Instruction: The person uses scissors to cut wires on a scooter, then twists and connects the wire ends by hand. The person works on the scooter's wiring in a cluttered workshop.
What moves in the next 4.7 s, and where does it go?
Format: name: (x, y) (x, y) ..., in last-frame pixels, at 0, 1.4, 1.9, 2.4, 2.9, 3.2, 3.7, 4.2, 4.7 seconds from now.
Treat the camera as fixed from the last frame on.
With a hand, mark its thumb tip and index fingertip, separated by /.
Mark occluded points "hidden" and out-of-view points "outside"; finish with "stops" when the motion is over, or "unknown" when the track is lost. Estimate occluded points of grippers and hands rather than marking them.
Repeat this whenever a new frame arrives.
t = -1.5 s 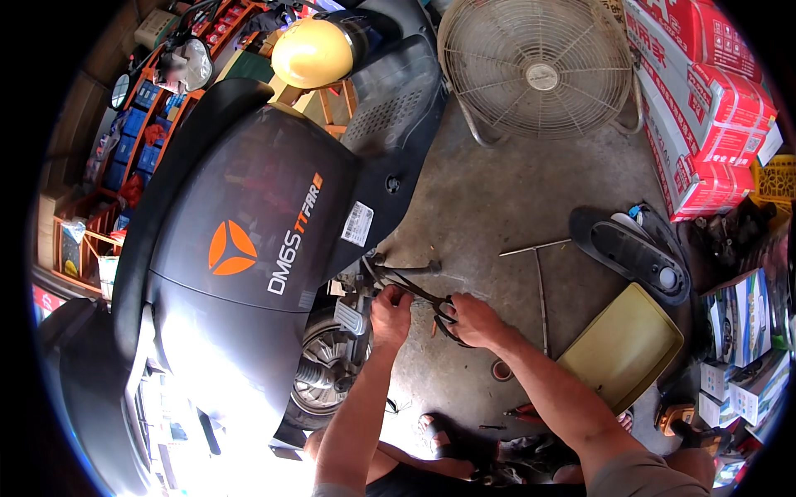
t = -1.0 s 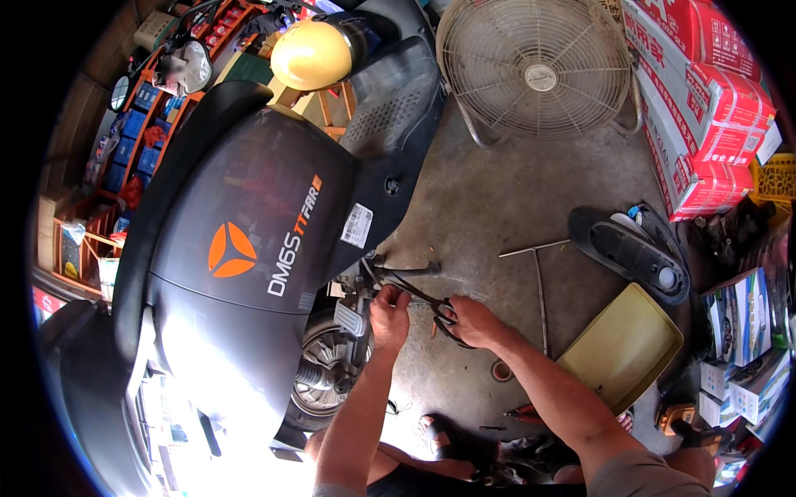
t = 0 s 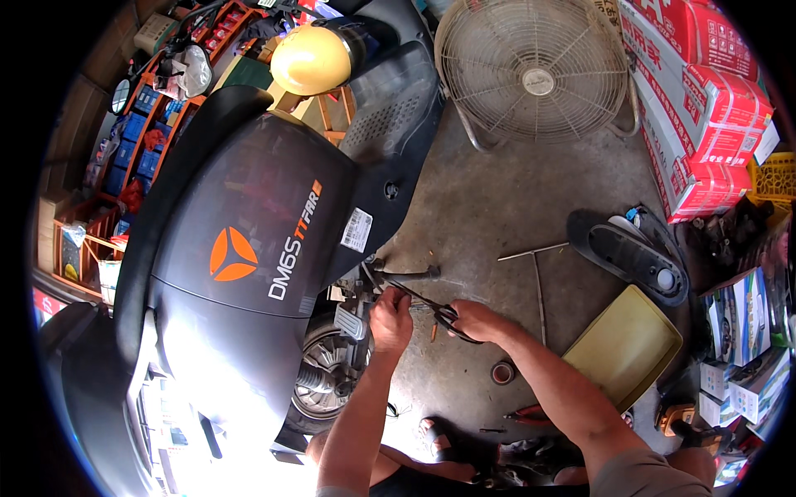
large black scissors: (433, 306) (439, 304) (442, 302) (464, 269) (440, 310) (443, 308) (439, 285) (429, 301) (427, 303)
left hand: (406, 299)/(403, 297) (407, 302)/(405, 298) (408, 303)/(407, 299) (406, 300)/(405, 297) (403, 308)/(403, 303) (400, 319)/(402, 314) (404, 306)/(402, 305) stops
right hand: (450, 332)/(455, 321) (455, 319)/(463, 314) (464, 317)/(467, 311) (459, 297)/(469, 291) (414, 329)/(428, 323) (415, 326)/(429, 318) (430, 314)/(444, 304) (453, 326)/(456, 308) (454, 325)/(456, 310)

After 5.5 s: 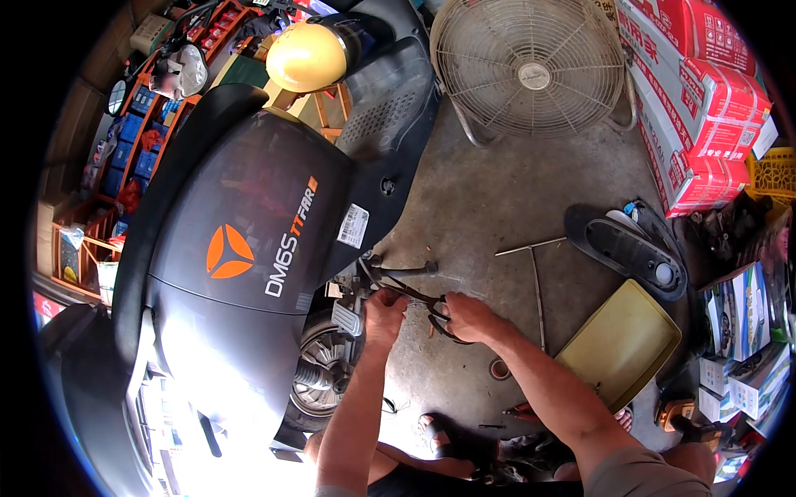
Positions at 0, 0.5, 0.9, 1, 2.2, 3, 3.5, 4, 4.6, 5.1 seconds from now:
large black scissors: (427, 301) (428, 300) (427, 301) (427, 300) (428, 302) (431, 297) (428, 302) (428, 302) (428, 304) (437, 288)

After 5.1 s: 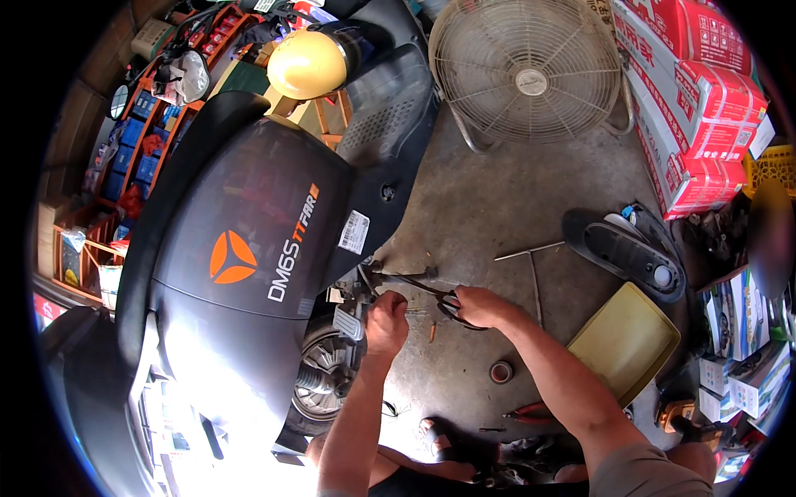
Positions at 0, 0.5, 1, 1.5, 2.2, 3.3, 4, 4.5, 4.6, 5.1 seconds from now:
large black scissors: (437, 293) (427, 305) (427, 303) (428, 304) (425, 307) (426, 308) (429, 305) (431, 303) (432, 301) (462, 274)
right hand: (457, 314)/(461, 307) (452, 326)/(453, 311) (450, 327)/(453, 311) (447, 322)/(453, 315) (444, 331)/(447, 313) (437, 324)/(449, 320) (445, 323)/(452, 315) (451, 323)/(456, 313) (452, 322)/(456, 311) (478, 294)/(480, 285)

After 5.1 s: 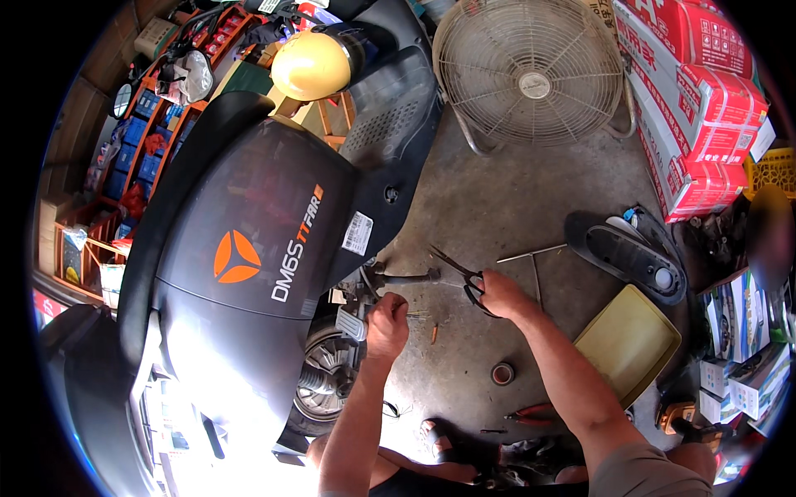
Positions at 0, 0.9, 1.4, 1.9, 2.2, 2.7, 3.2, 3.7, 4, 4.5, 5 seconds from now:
large black scissors: (466, 275) (496, 294) (500, 301) (499, 316) stops
scooter harness cable with colored wire ends: (376, 291) (398, 313) stops
black motor cable with thin wire ends: (392, 409) (392, 409) (392, 409) (392, 409) (401, 410) (392, 419) (391, 421) (395, 420) (399, 415) (389, 428) (386, 426)
left hand: (404, 306)/(402, 304) (383, 329)/(382, 326) (366, 384)/(364, 378) (369, 405)/(368, 399) (358, 418)/(358, 414) (400, 396)/(404, 389) (410, 394)/(411, 386) (403, 386)/(403, 386) (406, 386)/(406, 383) (413, 392)/(411, 385) (416, 396)/(413, 392)
right hand: (483, 295)/(484, 287) (505, 314)/(518, 297) (508, 320)/(522, 308) (486, 340)/(482, 333) (441, 403)/(437, 393) (413, 390)/(419, 382) (421, 387)/(420, 393) (427, 391)/(424, 393) (435, 388)/(434, 389) (416, 397)/(417, 391) (419, 392)/(421, 390)

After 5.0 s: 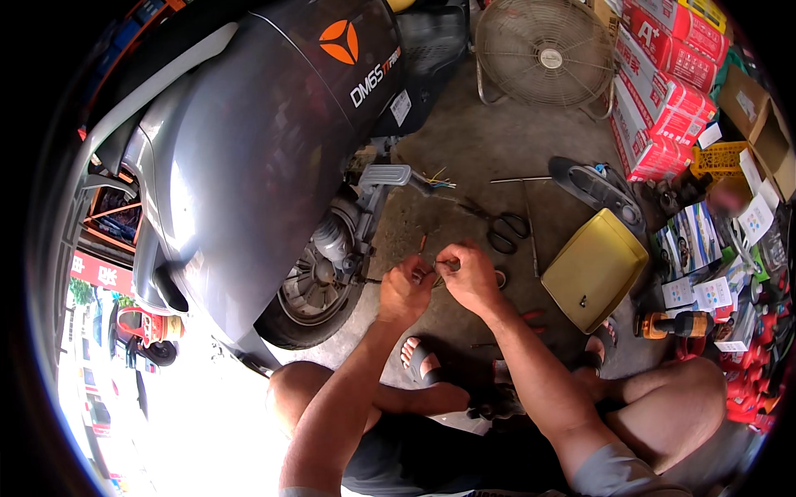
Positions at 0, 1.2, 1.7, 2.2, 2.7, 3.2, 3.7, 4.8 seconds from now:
left hand: (431, 275)/(426, 272) (428, 275)/(424, 269) (427, 274)/(423, 270) (429, 275)/(425, 271) (429, 275)/(424, 270) (426, 274)/(422, 271) (425, 273)/(421, 270) (424, 271)/(423, 253)
right hand: (440, 265)/(443, 263) (437, 262)/(436, 253) (430, 265)/(432, 261) (434, 265)/(436, 263) (436, 265)/(437, 263) (433, 263)/(434, 260) (432, 261)/(433, 261) (429, 259)/(426, 262)

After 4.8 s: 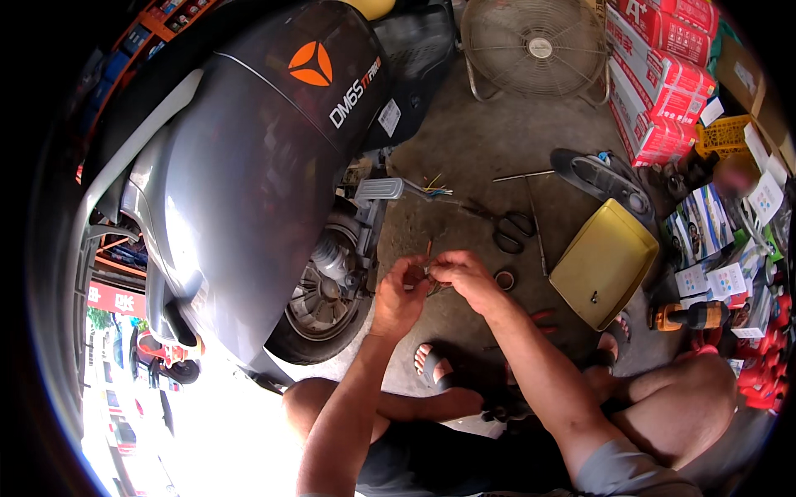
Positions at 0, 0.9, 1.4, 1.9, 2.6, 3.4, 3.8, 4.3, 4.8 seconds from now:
scooter harness cable with colored wire ends: (424, 190) (424, 190) (424, 190) (424, 190) (424, 190) (417, 195) (418, 202) stops
black motor cable with thin wire ends: (430, 282) (418, 283) (420, 280) (422, 267) (412, 292) stops
left hand: (427, 281)/(424, 264) (408, 269)/(409, 269) (411, 266)/(410, 265) (402, 255)/(408, 253) (421, 230)/(423, 224) (413, 197)/(418, 204) (415, 204)/(417, 209) (413, 214)/(408, 217) (415, 215)/(407, 219)
right hand: (431, 269)/(429, 271) (420, 266)/(418, 269) (423, 262)/(421, 265) (447, 243)/(444, 242) (462, 220)/(461, 217) (433, 207)/(437, 200) (431, 215)/(433, 210) (433, 209)/(437, 206) (430, 211)/(433, 213)

